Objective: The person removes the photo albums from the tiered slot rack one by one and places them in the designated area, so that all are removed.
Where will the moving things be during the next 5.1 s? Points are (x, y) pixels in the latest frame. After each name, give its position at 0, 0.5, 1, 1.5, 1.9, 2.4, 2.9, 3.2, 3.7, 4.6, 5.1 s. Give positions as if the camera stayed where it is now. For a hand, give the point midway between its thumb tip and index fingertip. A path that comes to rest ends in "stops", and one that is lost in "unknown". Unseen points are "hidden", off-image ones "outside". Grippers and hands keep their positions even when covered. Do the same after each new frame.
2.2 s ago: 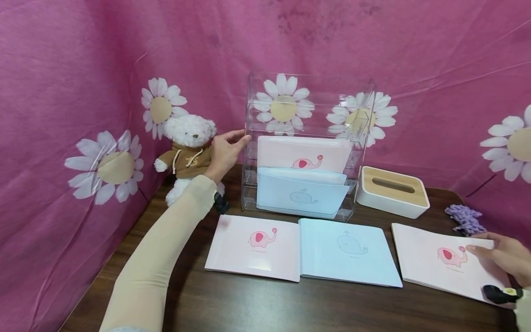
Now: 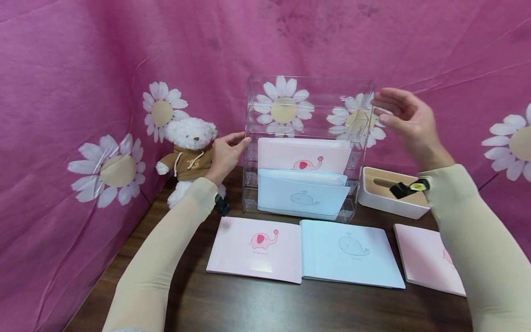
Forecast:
pink elephant photo album: (304, 162) (304, 162) (304, 162) (303, 163) (303, 163) (303, 163) (306, 160) (311, 156) (312, 155) (317, 146) (328, 134)
right hand: (390, 102) (350, 128) (339, 144) (337, 151) (338, 152) (337, 155) (340, 143) (344, 137) (345, 133) (354, 124) (373, 109)

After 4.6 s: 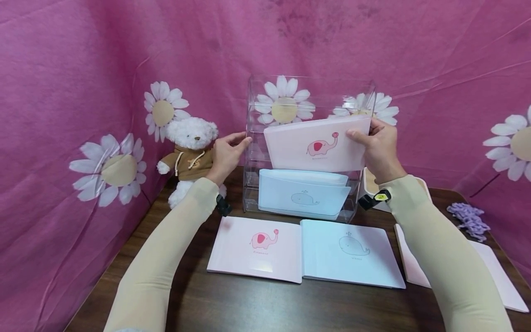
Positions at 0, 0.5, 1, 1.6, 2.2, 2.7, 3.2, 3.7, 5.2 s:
pink elephant photo album: (318, 146) (329, 134) (337, 128) (350, 138) (343, 181) (327, 232) (317, 286) (302, 305) (296, 310)
right hand: (355, 124) (373, 109) (391, 105) (409, 123) (402, 168) (383, 217) (365, 263) (341, 286) (349, 282)

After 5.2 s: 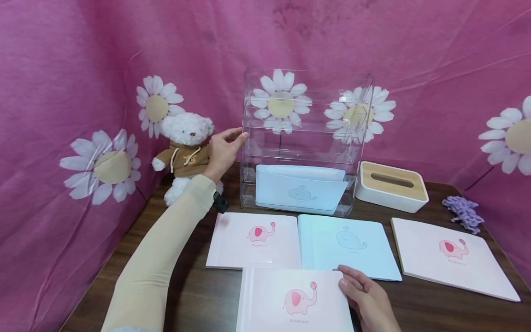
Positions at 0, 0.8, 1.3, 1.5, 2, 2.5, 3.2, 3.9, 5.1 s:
right hand: (346, 276) (412, 185) (395, 140) (366, 145) (332, 158) (323, 168) (321, 178) stops

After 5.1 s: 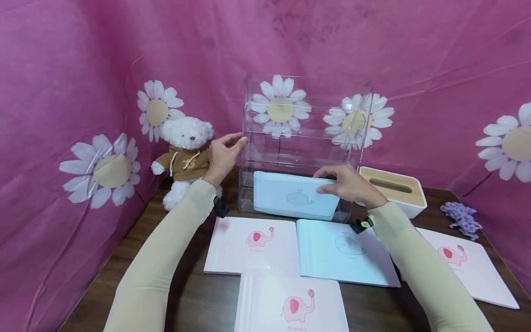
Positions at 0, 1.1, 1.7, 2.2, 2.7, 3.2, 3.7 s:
blue whale photo album: (296, 196) (304, 188) (315, 177) (339, 166) (368, 163) (400, 174) (422, 207)
right hand: (320, 186) (330, 169) (348, 156) (382, 146) (420, 145) (462, 159) (485, 195)

